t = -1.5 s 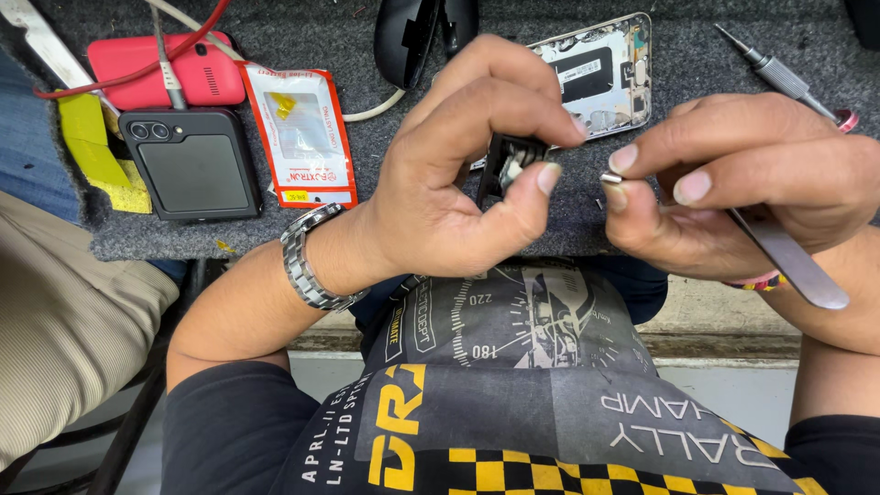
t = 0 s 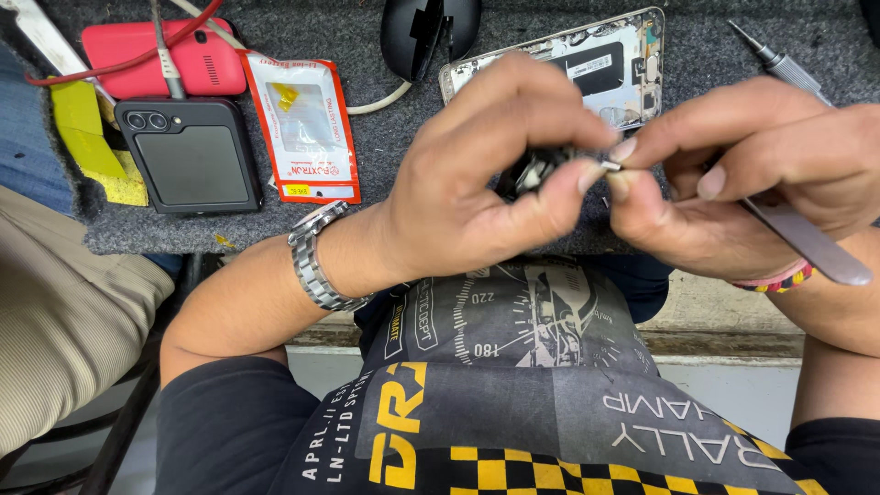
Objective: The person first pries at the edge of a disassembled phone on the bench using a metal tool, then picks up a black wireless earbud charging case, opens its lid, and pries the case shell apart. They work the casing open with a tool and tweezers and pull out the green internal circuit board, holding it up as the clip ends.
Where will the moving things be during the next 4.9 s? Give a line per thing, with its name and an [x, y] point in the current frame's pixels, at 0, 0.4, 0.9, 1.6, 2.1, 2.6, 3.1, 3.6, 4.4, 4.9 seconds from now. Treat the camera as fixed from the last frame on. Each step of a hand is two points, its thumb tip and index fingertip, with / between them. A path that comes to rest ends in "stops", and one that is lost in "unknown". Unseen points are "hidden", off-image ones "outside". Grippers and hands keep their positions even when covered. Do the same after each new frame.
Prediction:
black earbud case part with green circuit board: [539, 170] [562, 122] [568, 139] [562, 135] [572, 147] [575, 152] [574, 141] [576, 146] hidden hidden
metal tweezers: [791, 231] [783, 192] [757, 227] [756, 230] [764, 233] [764, 239] [795, 172] [793, 203] [735, 269] [713, 280]
small silver charging port connector: [610, 165] [614, 140] [610, 155] [612, 154] [614, 148] [615, 154] [616, 141] [616, 149] hidden hidden
left hand: [577, 178]/[589, 135] [547, 164]/[586, 92] [548, 165]/[586, 114] [554, 172]/[584, 116] [568, 171]/[594, 123] [571, 171]/[595, 124] [570, 169]/[593, 111] [570, 169]/[595, 120] [572, 163]/[614, 145] [562, 168]/[623, 148]
right hand: [621, 179]/[707, 179] [629, 165]/[718, 146] [622, 183]/[694, 166] [625, 163]/[637, 147] [630, 179]/[705, 187] [628, 177]/[713, 204] [634, 166]/[701, 131] [629, 168]/[718, 149] [622, 185]/[710, 213] [611, 206]/[700, 235]

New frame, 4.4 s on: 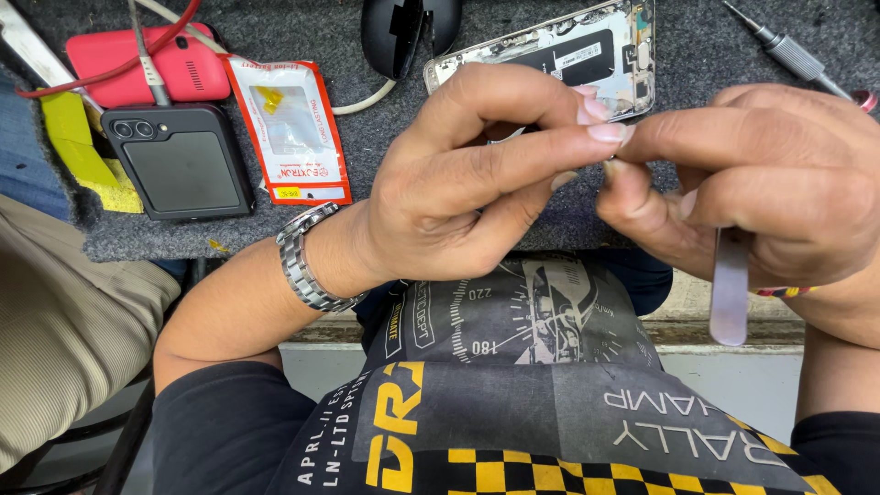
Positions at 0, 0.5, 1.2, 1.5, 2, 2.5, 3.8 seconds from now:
metal tweezers: [730, 261] [709, 273] [799, 172] [788, 140] [765, 136] [768, 107] [753, 119]
left hand: [561, 157]/[599, 139] [551, 162]/[608, 142] [552, 144]/[580, 85] [557, 143]/[582, 58] [561, 142]/[579, 72] [565, 141]/[584, 71] [568, 142]/[588, 72]
right hand: [614, 178]/[704, 205] [604, 200]/[694, 227] [633, 158]/[706, 138] [625, 131]/[655, 109] [604, 133]/[604, 103] [606, 121]/[619, 102] [621, 120]/[633, 106]

